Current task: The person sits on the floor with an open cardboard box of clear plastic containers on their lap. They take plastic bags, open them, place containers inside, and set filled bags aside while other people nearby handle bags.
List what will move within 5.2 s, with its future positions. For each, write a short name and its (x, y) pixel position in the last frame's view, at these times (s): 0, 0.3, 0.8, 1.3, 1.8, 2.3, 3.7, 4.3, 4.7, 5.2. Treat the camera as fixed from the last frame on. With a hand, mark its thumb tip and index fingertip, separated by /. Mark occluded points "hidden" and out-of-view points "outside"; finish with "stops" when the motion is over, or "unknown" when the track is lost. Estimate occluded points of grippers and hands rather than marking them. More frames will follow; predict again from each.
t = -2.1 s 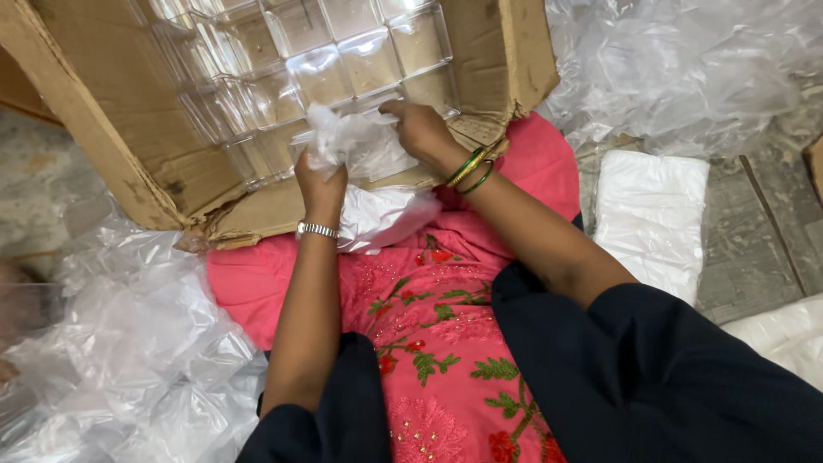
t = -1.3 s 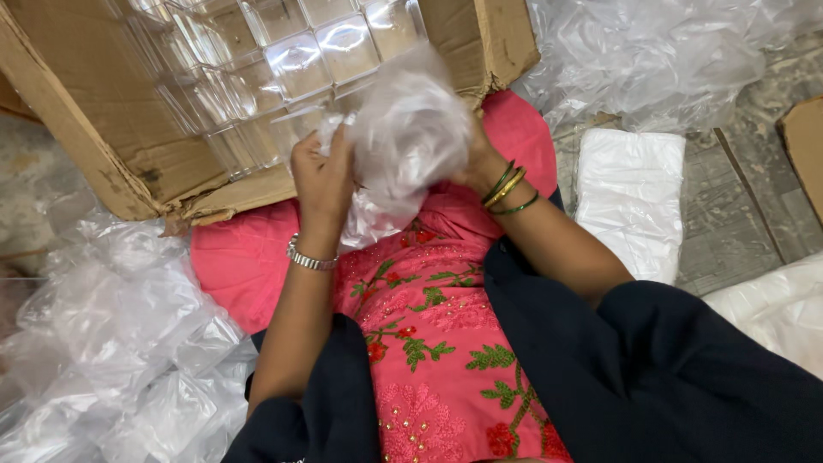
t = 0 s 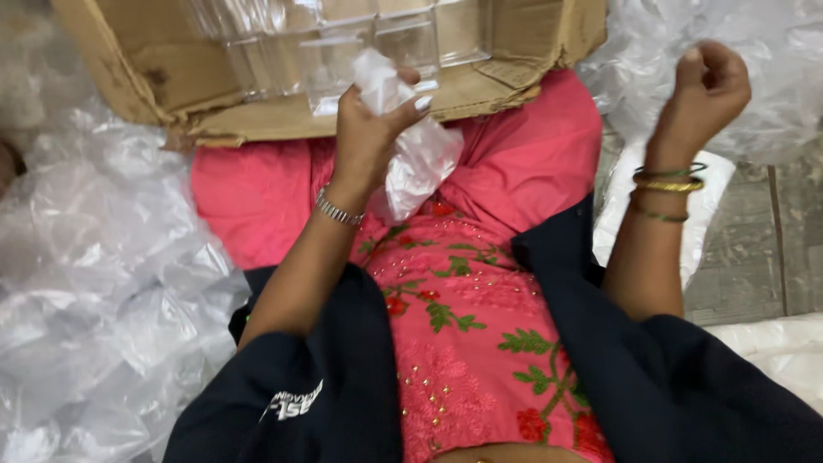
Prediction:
bunch of thin plastic bags: (411, 152) (397, 161) (373, 171) (366, 169) (329, 161) (345, 155) (415, 162) (395, 165) (389, 165) (389, 153)
clear plastic bag: hidden hidden (382, 124) (377, 123) (352, 100) (302, 54) (717, 66) stops
left hand: (424, 106)/(412, 81) (400, 112)/(389, 85) (357, 115)/(348, 89) (338, 100)/(336, 98) (256, 80)/(267, 75) (299, 55)/(276, 42) (413, 100)/(421, 88) (394, 111)/(374, 71) (395, 118)/(387, 101) (380, 106)/(374, 93)
right hand: (687, 47)/(710, 33) (413, 119)/(412, 109) (395, 110)/(391, 99) (408, 92)/(402, 101) (392, 33)/(400, 25) (362, 54)/(346, 25) (683, 78)/(723, 81) (408, 121)/(398, 110) (411, 124)/(408, 120) (439, 91)/(436, 78)

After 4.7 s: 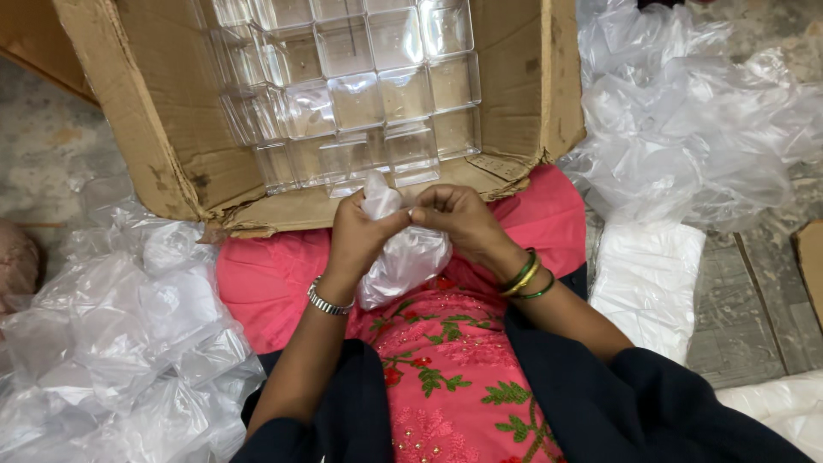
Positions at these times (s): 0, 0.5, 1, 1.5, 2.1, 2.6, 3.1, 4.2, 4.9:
bunch of thin plastic bags: (401, 251) (402, 240) (403, 254) (415, 203) (426, 203) (425, 200) (446, 252) (445, 259) (432, 268)
clear plastic bag: hidden (425, 215) (430, 221) (441, 170) (436, 130) (451, 124) (525, 231) (667, 122) hidden
clear plastic container: (411, 152) (411, 152) (411, 152) (418, 144) (426, 135) (446, 136) (509, 229) hidden hidden
clear plastic bag: hidden hidden hidden hidden hidden hidden hidden (471, 248) (455, 273)
left hand: (407, 211)/(400, 197) (394, 202)/(389, 191) (384, 196)/(383, 194) (368, 115)/(385, 122) (391, 129)/(387, 135) (395, 125)/(385, 128) (438, 185)/(445, 185) (433, 202)/(434, 190) (414, 212)/(400, 209)
right hand: (421, 215)/(417, 212) (444, 188)/(442, 179) (467, 172)/(459, 188) (484, 70)/(461, 79) (429, 121)/(431, 112) (441, 113)/(442, 105) (524, 192)/(499, 178) (643, 117)/(686, 125) (444, 211)/(446, 196)

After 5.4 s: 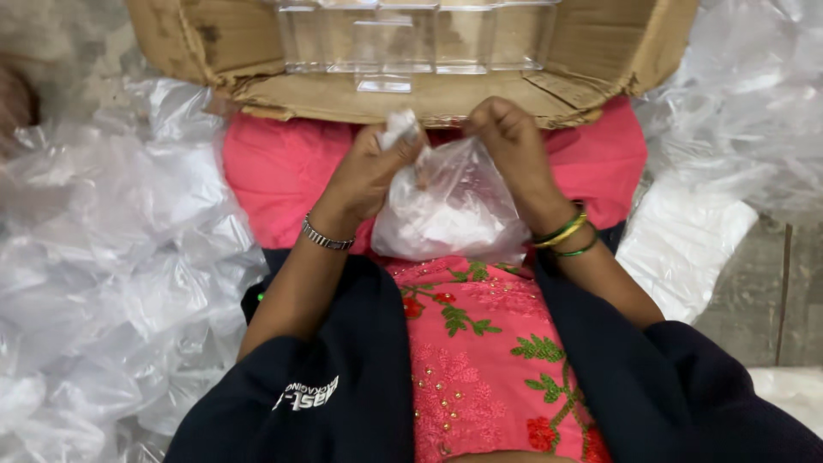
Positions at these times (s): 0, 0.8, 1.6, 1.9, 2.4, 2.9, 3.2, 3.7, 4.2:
bunch of thin plastic bags: (440, 216) (379, 144) (379, 120) (411, 171) (432, 203) (388, 187) (363, 177) (347, 175) (352, 178)
clear plastic bag: (457, 190) (397, 110) outside (443, 39) (558, 216) (793, 158) hidden hidden hidden
clear plastic container: (383, 55) (383, 55) (388, 18) (455, 59) (574, 233) hidden hidden hidden hidden
left hand: (415, 139)/(421, 148) (355, 46)/(357, 57) outside (391, 32)/(395, 40) (495, 123)/(477, 130) unknown
right hand: (466, 124)/(468, 136) (419, 3)/(408, 30) (427, 14)/(414, 4) (495, 36)/(466, 20) (582, 160)/(558, 132) (760, 142)/(789, 159) outside (283, 48)/outside (289, 51)/outside

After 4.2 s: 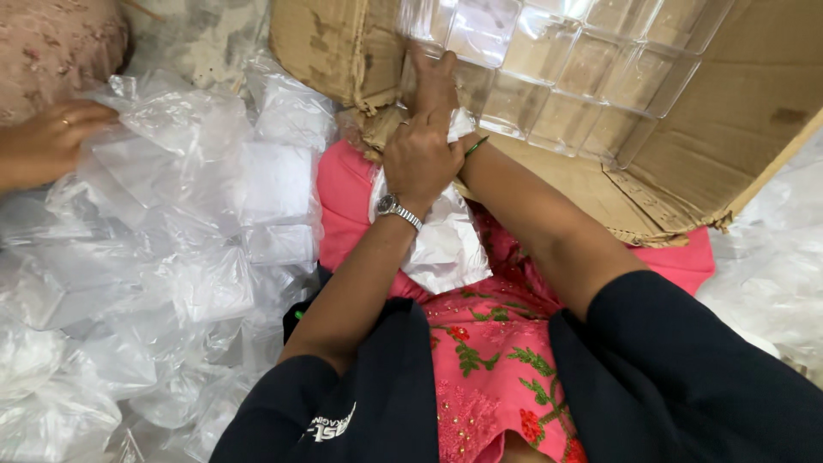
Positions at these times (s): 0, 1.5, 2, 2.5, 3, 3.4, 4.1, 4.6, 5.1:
bunch of thin plastic bags: (441, 238) (550, 248) (543, 261) (539, 269) (550, 273) (570, 280) (581, 265) (578, 201) (568, 213)
clear plastic bag: hidden hidden (578, 206) (575, 256) (592, 236) (620, 241) (621, 224) (637, 142) (616, 133)
clear plastic container: (422, 80) hidden (590, 149) (590, 149) (590, 149) (590, 149) (590, 149) (622, 124) (614, 148)
left hand: (463, 135)/(443, 121) (564, 193)/(571, 153) (571, 226)/(570, 189) (563, 221)/(559, 203) (569, 207)/(561, 196) (592, 216)/(584, 198) (602, 173)/(600, 176) (599, 102)/(579, 111) (605, 72)/(593, 81)
right hand: (403, 93)/(407, 37) (592, 215)/(607, 184) (586, 209)/(590, 189) (598, 220)/(601, 208) (660, 219)/(648, 226) (699, 220)/(675, 224) (705, 202)/(683, 236) (656, 117)/(662, 101) (662, 124)/(670, 94)

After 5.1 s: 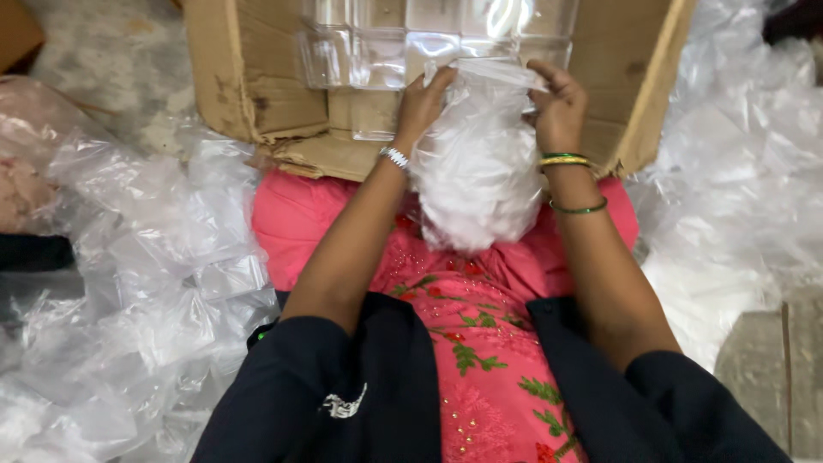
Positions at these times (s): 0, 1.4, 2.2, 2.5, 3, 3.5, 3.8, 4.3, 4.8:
bunch of thin plastic bags: (473, 186) (481, 252) (441, 245) (405, 233) (382, 186) (378, 186) (372, 180) (384, 247) (454, 300)
clear plastic bag: hidden (525, 226) (469, 247) (422, 188) (389, 136) (376, 118) (374, 108) (426, 195) (529, 221)
clear plastic container: (374, 116) (374, 116) (374, 116) (379, 119) (385, 123) (376, 118) (373, 116) (422, 146) (535, 227)
left hand: (456, 62)/(456, 72) (491, 186)/(490, 148) (427, 191)/(424, 187) (355, 137)/(361, 151) (365, 106)/(364, 108) (359, 94)/(352, 88) (360, 78)/(349, 89) (388, 96)/(400, 84) (509, 176)/(525, 173)

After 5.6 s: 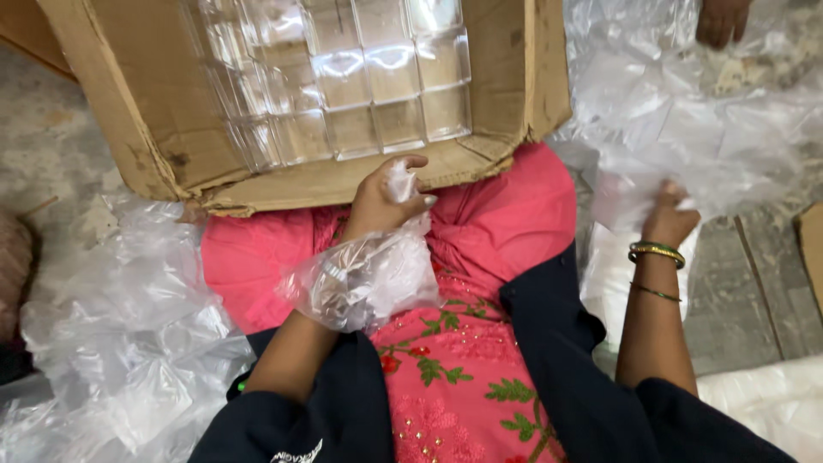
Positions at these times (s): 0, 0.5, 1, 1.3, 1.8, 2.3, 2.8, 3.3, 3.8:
bunch of thin plastic bags: (396, 268) (369, 264) (361, 267) (361, 258) (322, 218) (349, 221) (361, 222) (358, 214) (360, 205)
clear plastic bag: (341, 283) (314, 298) (332, 274) (317, 262) (330, 157) (352, 139) (381, 135) (383, 135) (367, 121)
left hand: (430, 200)/(423, 167) (374, 179)/(365, 144) (360, 179)/(342, 158) (347, 167)/(342, 167) (295, 150)/(306, 147) (326, 140)/(320, 141) (354, 157)/(353, 157) (357, 151)/(352, 151) (362, 157)/(356, 153)
right hand: (668, 167)/(668, 175) (687, 113)/(712, 116) (396, 176)/(407, 168) (399, 163)/(398, 168) (390, 102)/(393, 105) (327, 131)/(329, 125) (372, 116)/(373, 107) (384, 130)/(385, 122) (388, 133)/(387, 132)

